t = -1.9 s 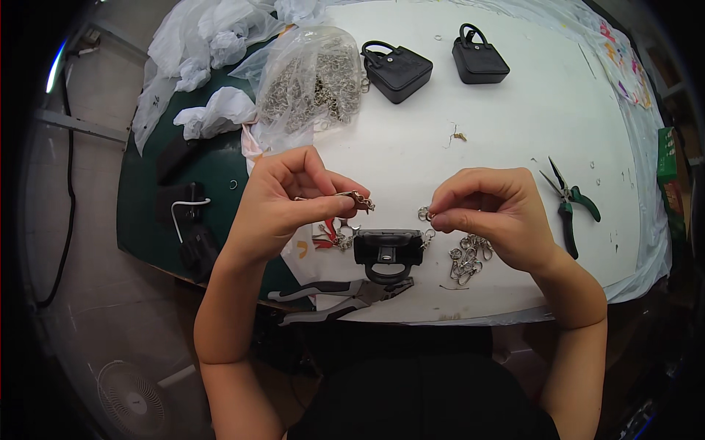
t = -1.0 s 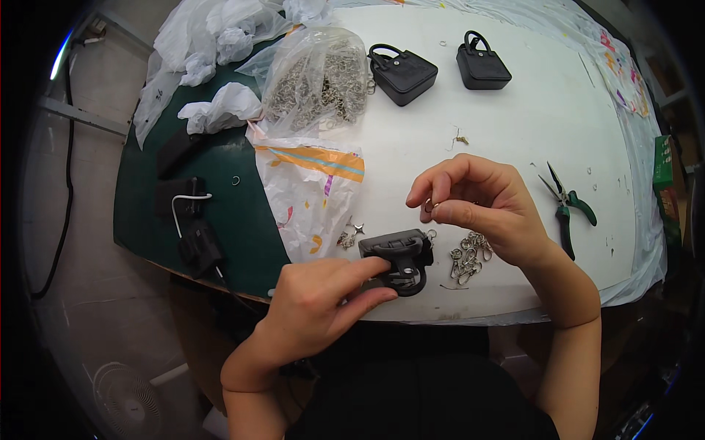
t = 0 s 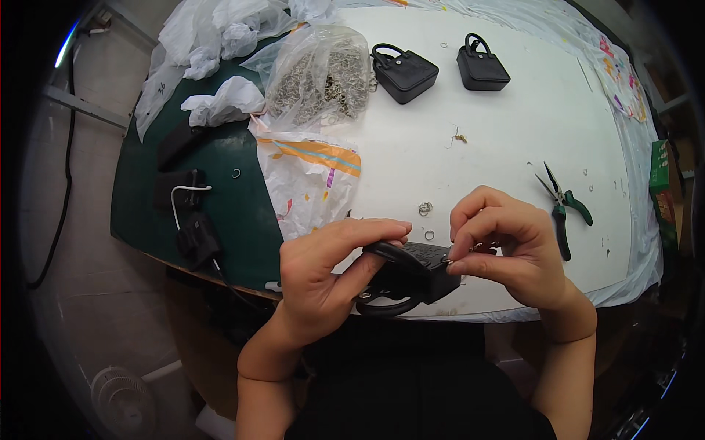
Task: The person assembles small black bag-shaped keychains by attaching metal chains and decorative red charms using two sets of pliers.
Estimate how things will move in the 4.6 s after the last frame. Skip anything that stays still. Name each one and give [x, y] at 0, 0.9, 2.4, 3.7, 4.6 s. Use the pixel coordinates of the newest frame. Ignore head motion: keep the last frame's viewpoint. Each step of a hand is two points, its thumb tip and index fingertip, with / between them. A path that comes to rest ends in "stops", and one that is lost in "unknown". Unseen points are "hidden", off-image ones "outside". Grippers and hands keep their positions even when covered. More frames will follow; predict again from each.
small black handbag: [419, 277] [413, 275] [400, 227] [423, 264] [431, 266]
grey-handled pliers: [273, 287] [273, 287] [273, 287] [357, 295] [363, 289]
small metal jump ring: [445, 262] hidden [430, 248] hidden [442, 298]
left hand: [384, 248]/[398, 224] [409, 261]/[410, 238] [410, 263]/[423, 235] [344, 320]/[321, 296] [348, 313]/[321, 273]
right hand: [451, 266]/[455, 255] [425, 256]/[421, 240] [437, 254]/[446, 246] [445, 297]/[453, 283] [494, 270]/[515, 224]

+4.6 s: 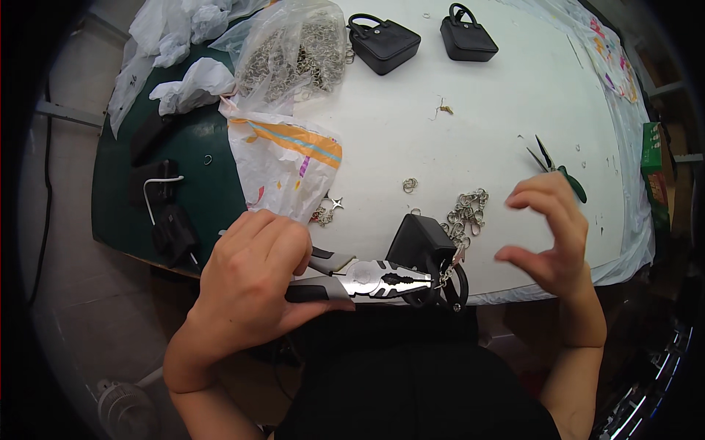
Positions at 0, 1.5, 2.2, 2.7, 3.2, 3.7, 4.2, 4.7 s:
small black handbag: [423, 249] [387, 233] [404, 264] [404, 262] [415, 292] [407, 300] [423, 309] [397, 303]
grey-handled pliers: [347, 279] [310, 274] [310, 272] [272, 280] stops
green needle-nose pliers: [556, 176] [499, 281] [517, 271] [512, 278] [532, 189] [543, 186] stops
red high-heel charm: [455, 258] [433, 258] hidden hidden hidden [454, 238] [456, 264] [454, 272]
small metal jump ring: [436, 284] [409, 278] [435, 278] [435, 284] hidden hidden hidden hidden
left hand: [334, 303]/[301, 261] [331, 293]/[285, 243] [337, 295]/[301, 259] [402, 318]/[393, 218] [374, 369]/[422, 251] [392, 369]/[421, 260] [404, 381]/[424, 288] [392, 319]/[421, 260]
right hand: [492, 252]/[515, 202] [484, 313]/[505, 249] [504, 304]/[520, 240] [504, 315]/[509, 252] [516, 215]/[535, 165] [424, 279]/[411, 268] [426, 290]/[404, 269] [427, 304]/[416, 277]

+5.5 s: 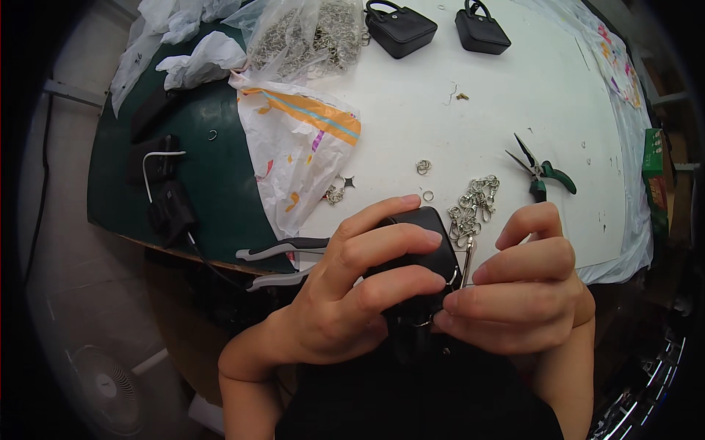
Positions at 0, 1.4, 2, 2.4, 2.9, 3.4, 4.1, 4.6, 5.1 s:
small black handbag: [402, 31] [402, 31] [402, 31] [402, 31] [402, 31] [400, 29] [468, 175] [452, 173] [467, 185]
grey-handled pliers: [292, 260] [292, 260] [292, 260] [292, 260] [292, 260] [292, 260] [292, 260] [318, 256] [336, 254]
silver swivel clasp with chain: hidden hidden hidden [451, 183] [450, 201] [499, 164] hidden hidden hidden
small metal jump ring: hidden hidden [494, 164] [481, 180] [477, 185] [508, 153] [495, 186] [491, 185] [488, 198]
left hand: [387, 295]/[435, 276] [431, 217]/[437, 195] [432, 220]/[442, 209] [446, 192]/[440, 190] [451, 215]/[451, 203] [422, 42]/[371, 10] [433, 198]/[483, 148] [430, 219]/[474, 172] [334, 276]/[315, 251]
right hand: [440, 310]/[447, 327] [486, 157]/[481, 151] [499, 169]/[494, 158] [485, 187]/[477, 176] [481, 192]/[476, 181] [512, 166]/[514, 158] [497, 199]/[502, 185] [495, 189]/[501, 180] [484, 198]/[496, 194]

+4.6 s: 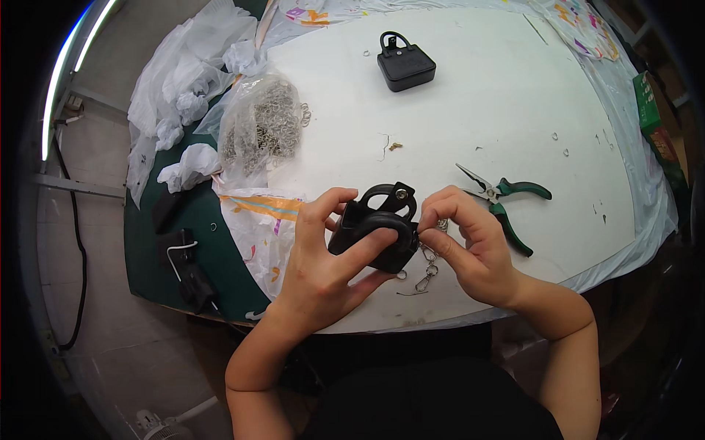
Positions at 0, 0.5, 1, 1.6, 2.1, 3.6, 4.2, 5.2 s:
small black handbag: [377, 234] [391, 242] [385, 275] [368, 287] [367, 284] [347, 285] [351, 297] [373, 303]
grey-handled pliers: [316, 308] [314, 309] [279, 312] [306, 317] [288, 303] [275, 318] [279, 325] [293, 321]
green needle-nose pliers: [499, 198] [499, 198] [499, 198] [499, 198] [515, 195] [428, 302] [437, 302] [440, 297]
silver swivel clasp with chain: hidden hidden hidden hidden [403, 285] hidden [415, 276] [429, 273]
small metal jump ring: [416, 235] [419, 247] [397, 279] [374, 316] hidden [343, 309] [348, 316] hidden
left hand: [379, 272]/[392, 231] [325, 324]/[302, 308] [300, 331]/[277, 322] [290, 335]/[269, 319] [289, 319]/[270, 295] [264, 325]/[246, 296] [264, 332]/[251, 307] [306, 341]/[277, 307]
right hand: [422, 238]/[427, 228] [418, 246]/[423, 243] [399, 279]/[405, 272] [377, 310]/[381, 301] [519, 243]/[537, 178] [450, 319]/[436, 270] [465, 306]/[442, 266] [476, 306]/[452, 267]

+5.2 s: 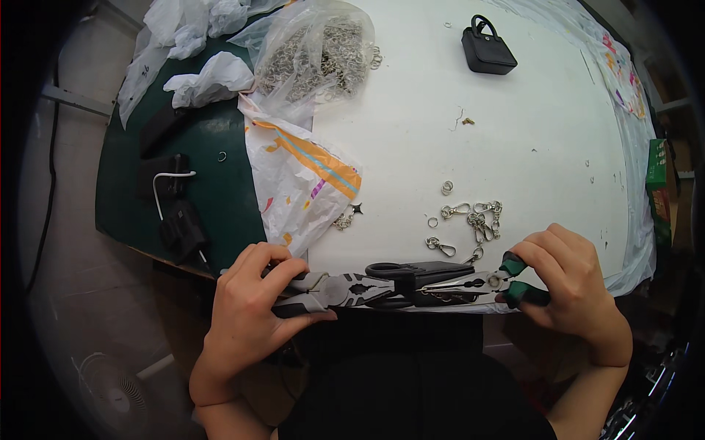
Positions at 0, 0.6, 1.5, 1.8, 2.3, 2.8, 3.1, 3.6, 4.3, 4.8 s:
small black handbag: [427, 279] [406, 277] [404, 179] stops
grey-handled pliers: [322, 291] [329, 275] stops
green needle-nose pliers: [504, 282] [511, 281] [553, 197] stops
red high-heel charm: hidden hidden [326, 206] [328, 205] [333, 215] [329, 224] [345, 144] [395, 102] [385, 108] [467, 130]
silver swivel clasp with chain: [475, 256] [431, 318] [432, 188] hidden hidden hidden hidden hidden hidden hidden
small metal jump ring: [432, 222] [432, 222] [432, 222] [438, 221] [440, 239] [433, 226] [425, 214] [424, 139] [453, 118] [473, 104]
left hand: [326, 316]/[300, 270] [401, 301]/[394, 233] [311, 212]/[314, 182] [326, 220]/[333, 188] [330, 224]/[334, 196] [324, 228]/[325, 213] [325, 131]/[320, 126] [354, 72]/[351, 63] [345, 81]/[343, 75] [383, 202]/[374, 164]
right hand: [517, 296]/[519, 253] [508, 293]/[518, 249] [438, 235]/[443, 225] [444, 228]/[449, 222] [450, 242]/[448, 237] [443, 245]/[441, 239] [435, 219]/[434, 207] [435, 154]/[426, 138] unknown

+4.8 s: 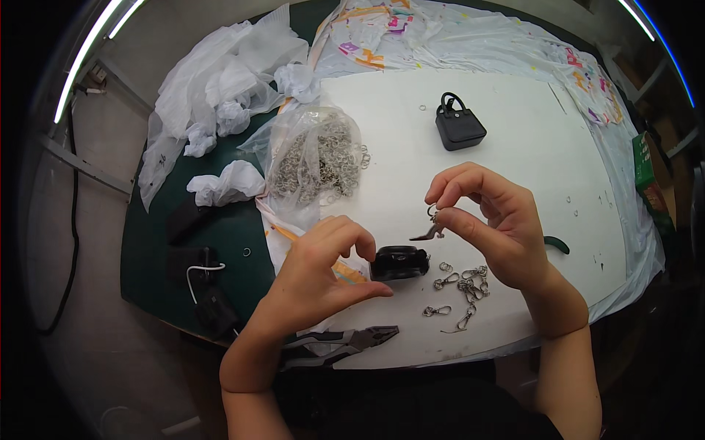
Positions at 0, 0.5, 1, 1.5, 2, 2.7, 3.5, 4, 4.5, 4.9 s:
small black handbag: [399, 263] [408, 302] [408, 319] [422, 323] [425, 317] [424, 320] [424, 321] [424, 325] [412, 307] [409, 300]
red high-heel charm: [430, 231] [451, 295] [459, 325] hidden hidden hidden hidden hidden hidden hidden
small metal jump ring: [432, 210] [419, 269] [427, 313] hidden hidden hidden hidden hidden [424, 304] [426, 306]
left hand: [381, 285]/[369, 259] [391, 301]/[404, 283] [390, 298]/[395, 283] [418, 320]/[418, 291] [427, 311]/[418, 290] [415, 310]/[417, 291] [422, 313]/[419, 295] [426, 315]/[422, 298] [412, 314]/[413, 300] [421, 335]/[406, 315]
right hand: [440, 218]/[440, 211] [424, 268]/[420, 269] [436, 312]/[432, 310] [437, 309]/[435, 303] [434, 302]/[431, 293] [432, 309]/[428, 293] [425, 307]/[431, 292] [427, 309]/[429, 298] [436, 313]/[432, 308] [430, 311]/[437, 301]

